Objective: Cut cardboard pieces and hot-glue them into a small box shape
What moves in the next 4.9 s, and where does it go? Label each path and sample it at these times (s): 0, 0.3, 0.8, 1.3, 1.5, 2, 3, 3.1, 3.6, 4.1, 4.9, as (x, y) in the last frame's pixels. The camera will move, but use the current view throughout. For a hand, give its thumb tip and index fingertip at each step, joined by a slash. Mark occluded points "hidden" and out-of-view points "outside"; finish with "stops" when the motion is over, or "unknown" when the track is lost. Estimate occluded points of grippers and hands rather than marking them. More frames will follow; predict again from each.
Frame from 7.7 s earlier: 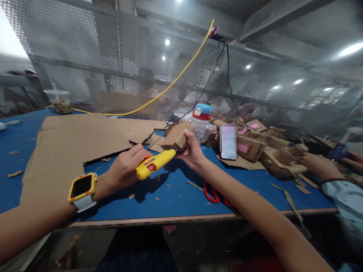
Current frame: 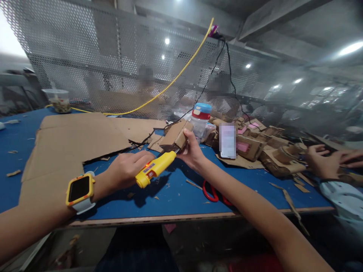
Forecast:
yellow hot glue gun: (156, 168) (155, 169) (155, 168) (155, 167) (154, 167) (153, 164) (152, 165) (153, 165) (151, 164) (151, 165) (146, 151)
left hand: (152, 165)/(154, 162) (152, 167)/(151, 165) (150, 162)/(147, 167) (147, 162)/(145, 167) (147, 161)/(145, 168) (146, 161)/(144, 167) (146, 160)/(146, 162) (145, 160)/(145, 162) (144, 159)/(142, 165) (144, 159)/(143, 163) (139, 151)/(138, 154)

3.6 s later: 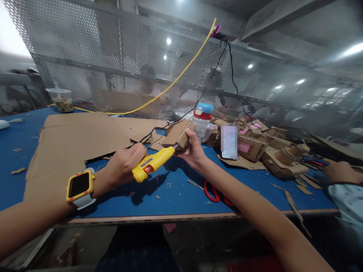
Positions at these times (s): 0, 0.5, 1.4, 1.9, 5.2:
yellow hot glue gun: (153, 163) (153, 164) (148, 151) (137, 137) hidden
left hand: (145, 158)/(144, 164) (146, 158)/(145, 162) (141, 150)/(140, 154) (144, 141)/(139, 142) unknown
right hand: (186, 129)/(178, 132) (186, 129)/(178, 132) (185, 130)/(182, 129) (167, 149)/(191, 119) (167, 150)/(192, 118)

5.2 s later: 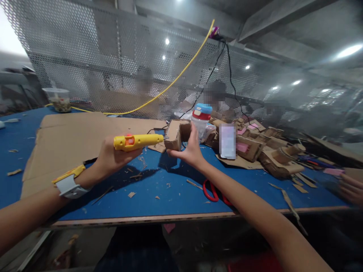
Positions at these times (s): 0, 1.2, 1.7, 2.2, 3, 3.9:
yellow hot glue gun: hidden (137, 145) (137, 145) (139, 144) (127, 131) (136, 139)

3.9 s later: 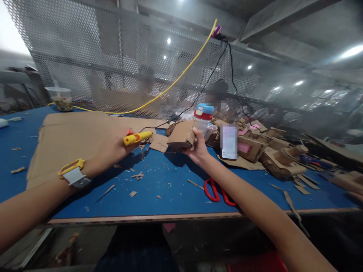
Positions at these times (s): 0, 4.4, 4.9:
yellow hot glue gun: (137, 138) (144, 163) (144, 163)
small cardboard box: (181, 137) (176, 145) (176, 145)
right hand: (193, 128)/(184, 129) (187, 132)/(176, 139) (187, 130)/(173, 142)

